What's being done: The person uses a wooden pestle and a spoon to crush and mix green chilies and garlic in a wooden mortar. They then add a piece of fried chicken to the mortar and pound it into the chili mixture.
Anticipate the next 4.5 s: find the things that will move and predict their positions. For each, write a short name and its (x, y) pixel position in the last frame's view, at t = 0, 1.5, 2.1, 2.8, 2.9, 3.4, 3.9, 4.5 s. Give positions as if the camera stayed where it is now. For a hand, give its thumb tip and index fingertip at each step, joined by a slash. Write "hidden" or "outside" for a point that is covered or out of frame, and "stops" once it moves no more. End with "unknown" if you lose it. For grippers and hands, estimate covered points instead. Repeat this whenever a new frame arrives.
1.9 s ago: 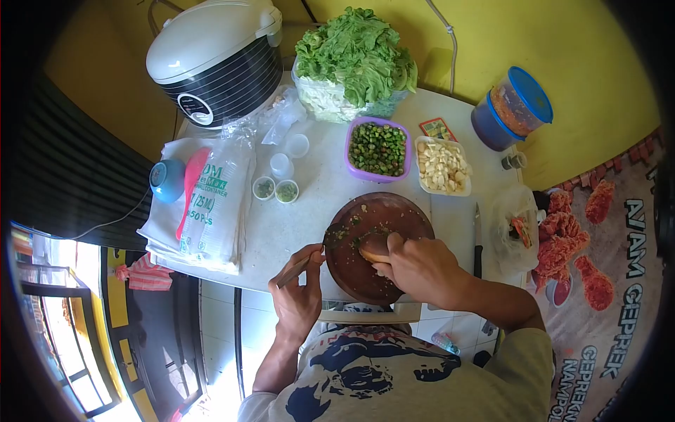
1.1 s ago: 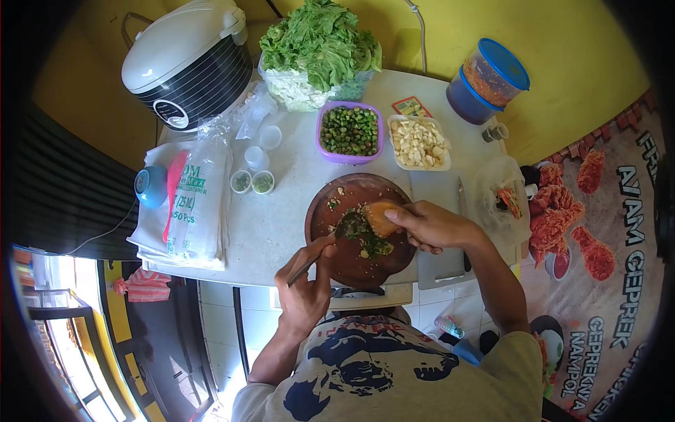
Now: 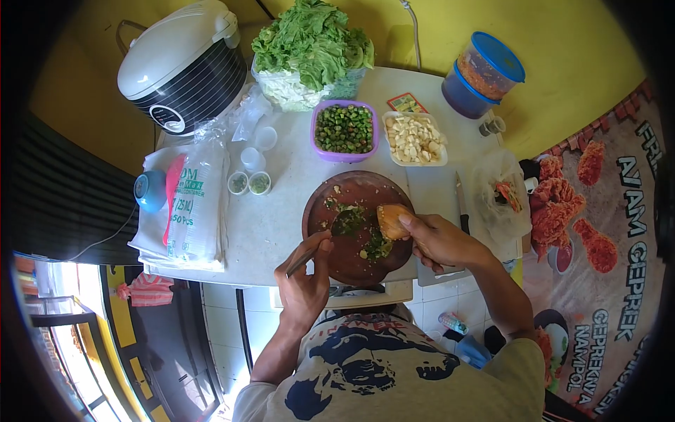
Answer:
wooden pestle: (395, 222) (377, 243) (359, 222) (373, 198) (372, 200) (357, 234) (355, 223) (370, 193)
metal spoon: (323, 243) (295, 251) (295, 248) (307, 228) (321, 235) (284, 252) (290, 240) (316, 244)
left hand: (322, 243)/(324, 234) (303, 248)/(300, 238) (305, 247)/(303, 235) (314, 225)/(315, 217) (323, 235)/(323, 226) (292, 247)/(293, 237) (300, 233)/(300, 224) (323, 245)/(324, 233)
right hand: (403, 213)/(409, 246) (374, 265)/(397, 248) (360, 241)/(382, 219) (370, 189)/(389, 217) (368, 190)/(387, 219) (357, 253)/(381, 239) (354, 239)/(382, 223) (366, 186)/(397, 206)

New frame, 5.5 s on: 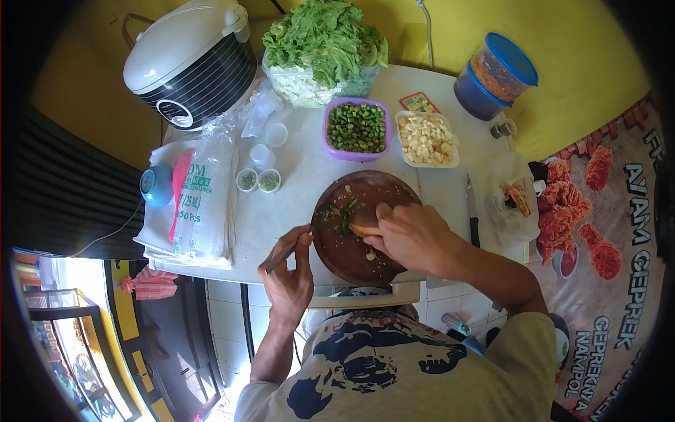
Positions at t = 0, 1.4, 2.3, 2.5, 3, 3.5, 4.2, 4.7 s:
wooden pestle: (366, 223) (372, 224) (387, 228) (414, 225) (382, 237) (381, 224) (405, 225) (390, 236)
metal spoon: (296, 244) (306, 245) (307, 224) (336, 238) (304, 253) (301, 251) (339, 264) (318, 254)
left hand: (306, 238)/(305, 227) (315, 240)/(312, 231) (314, 224)/(312, 211) (339, 235)/(338, 223) (310, 252)/(309, 243) (307, 247)/(306, 237) (345, 263)/(342, 253) (328, 254)/(327, 242)
right hand: (368, 241)/(392, 225) (372, 243)/(394, 226) (389, 246)/(411, 231) (419, 230)/(436, 232) (384, 258)/(407, 240) (382, 244)/(404, 227) (411, 224)/(421, 239) (391, 253)/(415, 236)

